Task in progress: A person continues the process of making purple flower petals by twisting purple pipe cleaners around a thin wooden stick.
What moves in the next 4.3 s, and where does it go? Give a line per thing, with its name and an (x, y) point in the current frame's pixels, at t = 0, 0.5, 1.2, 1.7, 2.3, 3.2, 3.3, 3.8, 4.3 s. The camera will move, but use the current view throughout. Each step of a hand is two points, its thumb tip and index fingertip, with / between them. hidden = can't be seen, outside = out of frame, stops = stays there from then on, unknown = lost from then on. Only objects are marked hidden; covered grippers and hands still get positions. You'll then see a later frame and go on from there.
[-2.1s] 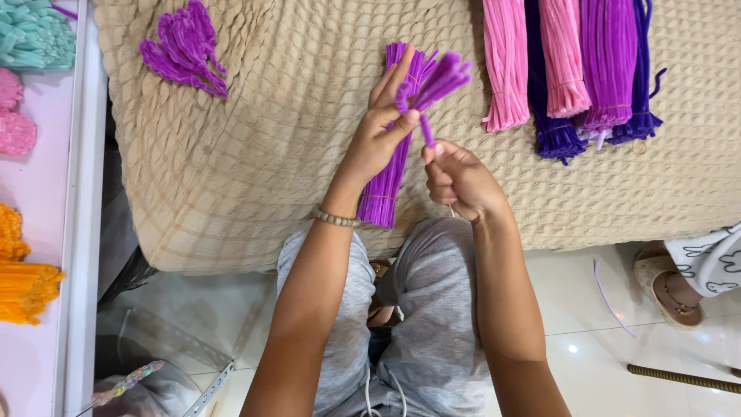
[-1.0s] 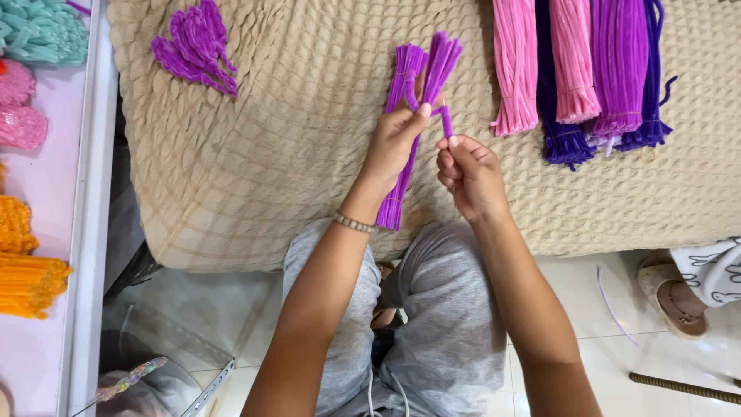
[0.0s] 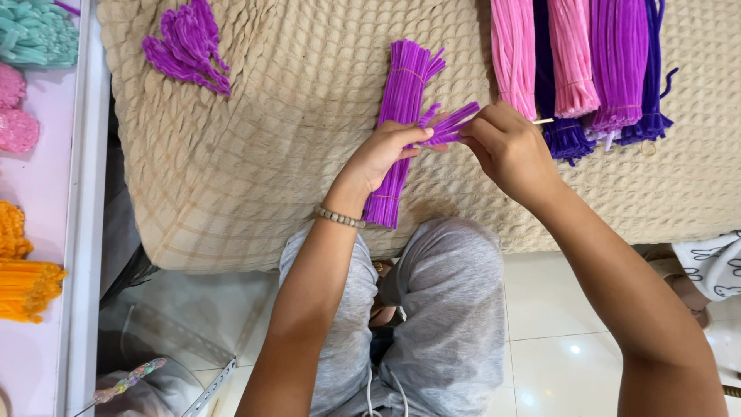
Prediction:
purple pipe cleaner petal: (440, 129) (424, 119) (414, 91) (417, 110) (382, 99) (343, 70) (348, 68) (358, 51) (417, 117)
thin wooden stick: (515, 127) (495, 134) (465, 134) stops
left hand: (442, 131)/(447, 136) (423, 114)/(428, 122) (403, 110)/(411, 114) (407, 107)/(395, 136) (368, 86)/(384, 83) (333, 73)/(351, 66) (339, 73)/(358, 65) (355, 56)/(371, 57) (402, 99)/(413, 93)
right hand: (458, 134)/(463, 135) (452, 118)/(453, 141) (473, 90)/(476, 78) (445, 69)/(443, 95) (397, 101)/(391, 126) (411, 96)/(401, 126) (407, 109)/(405, 136) (405, 121)/(414, 147) (422, 120)/(429, 109)

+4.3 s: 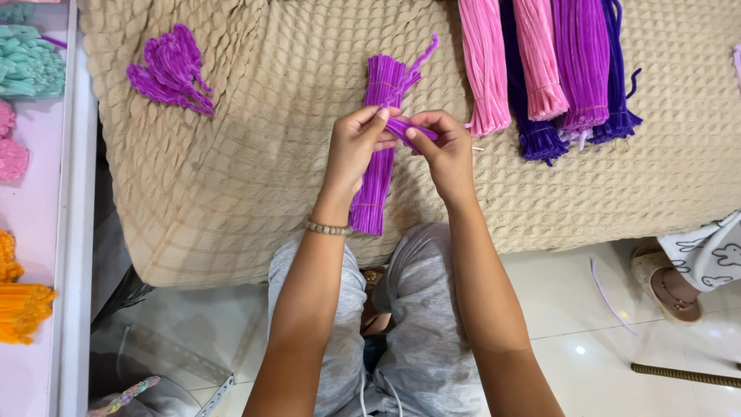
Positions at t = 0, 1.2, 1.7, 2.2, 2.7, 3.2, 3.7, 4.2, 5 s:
purple pipe cleaner petal: (402, 126) (396, 134) (389, 133) (386, 139) (388, 123) (388, 117) (393, 127) (398, 128) (414, 132)
left hand: (386, 111)/(396, 104) (389, 129)/(390, 112) (378, 122)/(385, 109) (381, 124)/(390, 111) (371, 109)/(370, 96) (374, 108)/(368, 97) (381, 120)/(375, 107) (387, 124)/(386, 108) (403, 130)/(401, 118)
right hand: (407, 129)/(413, 119) (421, 133)/(415, 127) (404, 149)/(406, 145) (397, 161)/(400, 155) (408, 144)/(400, 139) (402, 138)/(396, 144) (406, 136)/(414, 140) (411, 135)/(418, 138) (501, 122)/(412, 105)

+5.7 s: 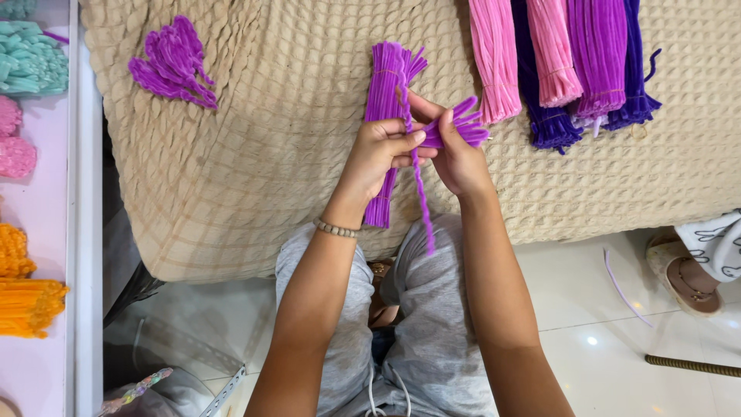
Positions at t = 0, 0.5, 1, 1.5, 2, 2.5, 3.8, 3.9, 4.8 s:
purple pipe cleaner petal: (438, 131) (434, 139) (451, 125) (402, 120) (385, 144) (392, 131) (386, 130) (388, 130) (372, 126)
left hand: (427, 134)/(428, 126) (419, 152)/(420, 171) (430, 124)/(432, 101) (375, 97)/(402, 59) (392, 112)/(402, 78) (408, 120)/(408, 162) (411, 124)/(440, 102) (417, 129)/(440, 107) (407, 117)/(418, 82)
right hand: (448, 109)/(412, 93) (419, 132)/(383, 120) (471, 99)/(452, 65) (435, 110)/(424, 71) (389, 155)/(380, 179) (397, 153)/(392, 177) (396, 163)/(389, 174) (401, 163)/(397, 172) (403, 150)/(401, 138)

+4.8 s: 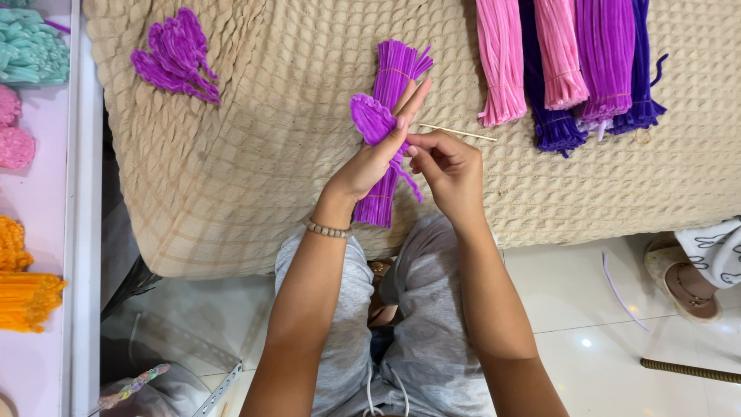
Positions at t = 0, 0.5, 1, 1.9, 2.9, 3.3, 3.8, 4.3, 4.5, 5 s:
purple pipe cleaner petal: (377, 125) (377, 131) (366, 133) (385, 149) (411, 185) (413, 180) (392, 164) (383, 188) (371, 201) (375, 186)
left hand: (413, 117)/(424, 81) (422, 126)/(435, 91) (396, 117)/(405, 70) (419, 140)/(419, 159) (401, 188)/(391, 194) (407, 180)/(401, 184) (394, 159)/(398, 174) (398, 179)/(400, 195) (405, 188)/(402, 202) (399, 183)/(395, 196)
right hand: (408, 150)/(406, 138) (410, 151)/(406, 144) (399, 156)/(403, 129) (421, 132)/(419, 138) (409, 188)/(416, 199) (416, 180)/(416, 196) (411, 178)/(412, 176) (418, 155)/(417, 143) (409, 181)/(402, 175) (402, 178)/(407, 179)

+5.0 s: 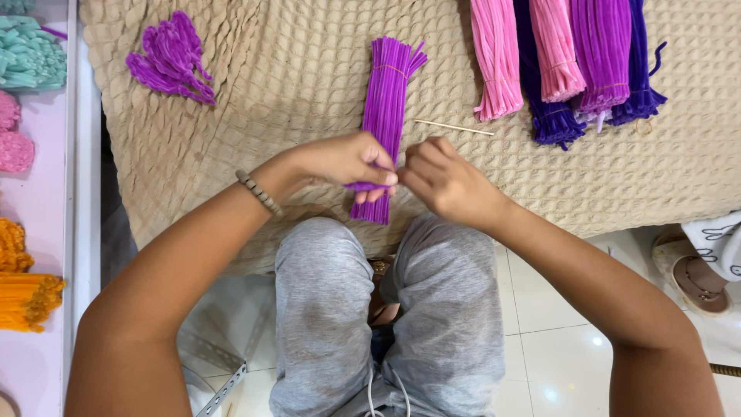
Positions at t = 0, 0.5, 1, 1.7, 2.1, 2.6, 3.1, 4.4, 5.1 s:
purple pipe cleaner petal: (370, 185) (420, 167) (402, 91) (390, 97) (389, 88) (394, 93) (382, 94) (379, 96) (405, 139)
left hand: (395, 182)/(392, 195) (395, 128)/(388, 145) (398, 103)/(406, 65) (402, 113)/(408, 119) (402, 106)/(401, 111) (405, 119)/(408, 119) (393, 110)/(401, 112) (396, 116)/(388, 97) (413, 156)/(406, 150)
right hand: (397, 176)/(403, 178) (406, 149)/(418, 173) (410, 110)/(406, 125) (399, 137)/(396, 148) (402, 122)/(408, 128) (413, 128)/(404, 142) (397, 128)/(397, 140) (392, 133)/(401, 139) (392, 133)/(400, 130)

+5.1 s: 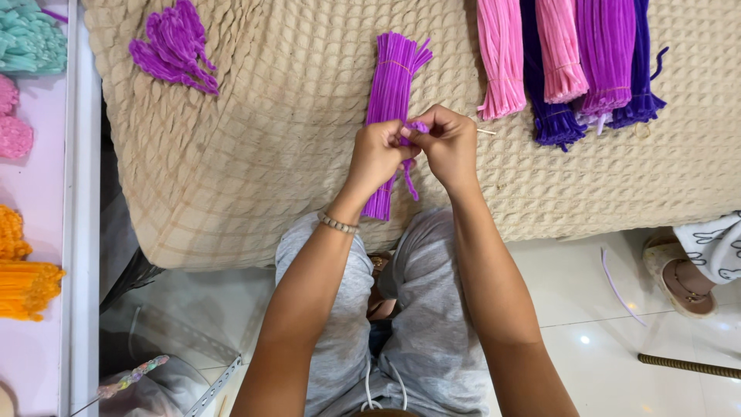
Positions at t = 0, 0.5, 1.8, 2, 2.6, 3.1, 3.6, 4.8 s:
purple pipe cleaner petal: (412, 134) (412, 125) (397, 123) (393, 121) (393, 126) (398, 128) (403, 120) (416, 114)
left hand: (419, 152)/(413, 146) (417, 144)/(419, 135) (405, 115)/(396, 120) (396, 110)/(392, 111) (405, 112)/(398, 123) (407, 112)/(415, 107) (395, 105)/(404, 94) (417, 121)/(407, 138)
right hand: (399, 128)/(407, 125) (410, 112)/(412, 101) (397, 141)/(398, 162) (395, 141)/(393, 156) (400, 129)/(395, 127) (407, 130)/(402, 135) (404, 130)/(394, 157) (413, 134)/(405, 149)

